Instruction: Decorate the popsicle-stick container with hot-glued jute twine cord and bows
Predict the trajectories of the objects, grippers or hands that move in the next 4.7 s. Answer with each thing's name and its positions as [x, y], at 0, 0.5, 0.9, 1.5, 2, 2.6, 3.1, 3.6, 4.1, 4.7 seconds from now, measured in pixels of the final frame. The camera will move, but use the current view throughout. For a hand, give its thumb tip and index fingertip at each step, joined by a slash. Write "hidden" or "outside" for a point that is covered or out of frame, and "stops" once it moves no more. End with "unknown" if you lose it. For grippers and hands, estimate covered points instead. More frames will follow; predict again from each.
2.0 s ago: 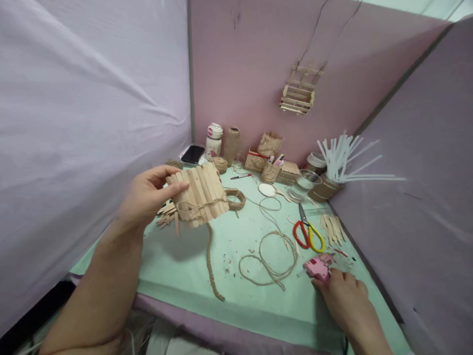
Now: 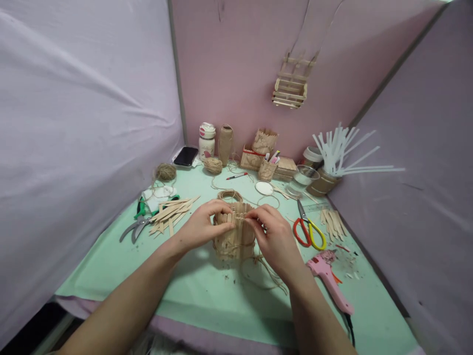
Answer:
braided jute cord: [241, 251] [240, 251] [243, 249] [249, 252] [254, 251] [263, 256] [265, 257] [265, 252] [269, 243] [266, 270]
left hand: [233, 223]/[234, 216] [237, 222]/[235, 219] [238, 220]/[236, 222] [237, 220]/[236, 223] [246, 224]/[243, 225] [242, 221]/[240, 225] [250, 226]/[245, 221] [247, 223]/[244, 223] [247, 231]/[245, 228] [247, 230]/[244, 229]
right hand: [249, 218]/[246, 222] [246, 218]/[244, 224] [249, 219]/[254, 220] [251, 221]/[258, 217] [254, 222]/[261, 218] [253, 226]/[255, 208] [252, 224]/[253, 204] [257, 236]/[260, 209] [273, 248]/[273, 253] [292, 320]/[277, 311]

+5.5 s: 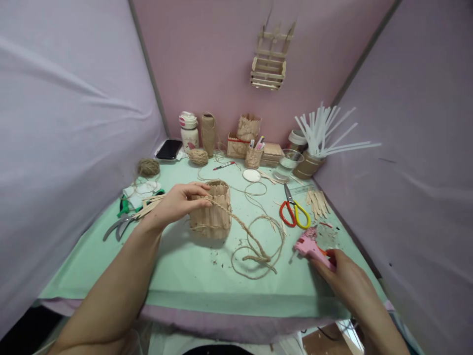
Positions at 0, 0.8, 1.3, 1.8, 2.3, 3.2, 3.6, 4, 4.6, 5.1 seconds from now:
pink hot glue gun: [313, 249] [270, 220] [253, 234] [242, 240] [242, 241] [244, 239] [246, 240] [247, 240] [251, 242] [254, 241]
braided jute cord: [250, 236] [242, 231] [235, 241] [228, 249] [230, 249] [229, 249] [233, 249] stops
right hand: [312, 255]/[322, 259] [270, 233]/[260, 235] [251, 251]/[245, 249] [243, 257]/[234, 243] [243, 256]/[235, 248] [246, 257]/[238, 253] [247, 257]/[240, 251] [247, 257]/[241, 252] [252, 259]/[244, 254] [254, 257]/[247, 255]

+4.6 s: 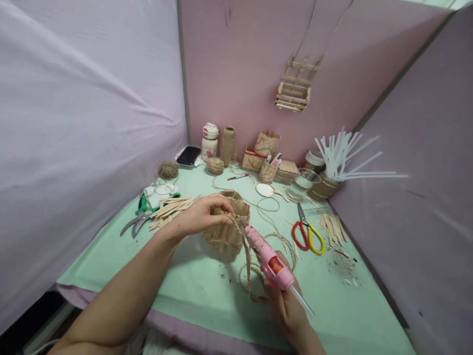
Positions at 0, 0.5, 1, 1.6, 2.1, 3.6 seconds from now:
pink hot glue gun: [270, 259] [273, 259] [275, 258] [301, 259] [322, 281] [332, 292]
braided jute cord: [248, 263] [248, 262] [248, 261] [248, 260] [249, 262] [260, 251]
right hand: [268, 278]/[259, 271] [271, 276]/[261, 272] [272, 275]/[264, 272] [295, 272]/[291, 264] [317, 283]/[327, 280] [255, 221]/[256, 228]

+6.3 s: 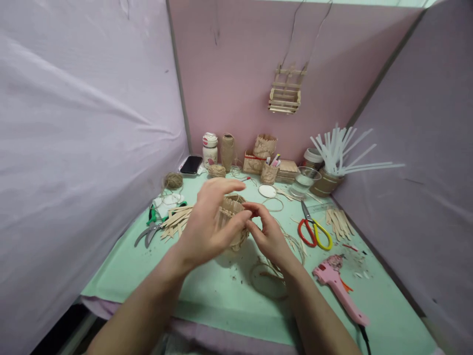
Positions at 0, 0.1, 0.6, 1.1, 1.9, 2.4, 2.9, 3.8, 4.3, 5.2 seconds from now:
popsicle-stick container: [231, 225] [232, 231] [229, 229] [222, 228] [221, 231] stops
pink hot glue gun: [336, 286] [336, 286] [336, 286] [336, 286] [344, 271] [278, 241] [253, 250] [250, 262] [247, 264] [246, 262]
braided jute cord: [260, 256] [261, 258] [264, 244] [259, 246] [255, 250] [249, 249] [240, 238] [229, 265] stops
left hand: [246, 214]/[247, 196] [251, 220]/[249, 208] [237, 222]/[234, 223] [224, 215]/[223, 216] [221, 222]/[217, 221] [222, 227]/[218, 226] [222, 227]/[219, 224] [220, 230]/[220, 226] stops
right hand: [246, 219]/[243, 206] [246, 219]/[242, 208] [262, 228]/[262, 212] [334, 281]/[344, 278] [342, 287]/[345, 283] [277, 256]/[269, 264] [245, 249]/[252, 240] [236, 267]/[234, 262] [239, 269]/[237, 275] [237, 268]/[237, 275]

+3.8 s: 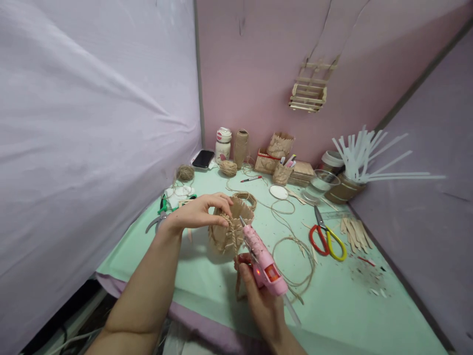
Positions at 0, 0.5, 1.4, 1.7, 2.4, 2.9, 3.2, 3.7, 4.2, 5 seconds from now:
pink hot glue gun: [264, 262] [263, 264] [261, 262] [261, 263] [264, 262] [268, 263] [270, 263] [272, 263] [276, 261] [344, 282]
right hand: [243, 265]/[241, 259] [248, 268]/[244, 273] [245, 266]/[244, 273] [245, 265]/[245, 274] [248, 265]/[246, 269] [250, 266]/[247, 273] [253, 264]/[248, 264] [254, 264]/[252, 263] [256, 263]/[254, 263] [336, 286]/[351, 300]

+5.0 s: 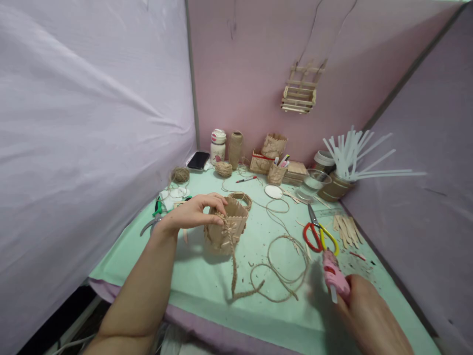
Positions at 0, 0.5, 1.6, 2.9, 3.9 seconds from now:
pink hot glue gun: [334, 276] [344, 291] stops
braided jute cord: [235, 266] [235, 266] [249, 224] [261, 262] [257, 266]
left hand: [225, 223]/[224, 221] [226, 222]/[224, 219] [227, 224]/[225, 221] [235, 223]/[238, 216] [241, 224]/[244, 216]
right hand: [328, 281]/[342, 294] [307, 268]/[313, 259] [250, 222]/[253, 226] [250, 223]/[246, 223] [246, 226]/[243, 224]

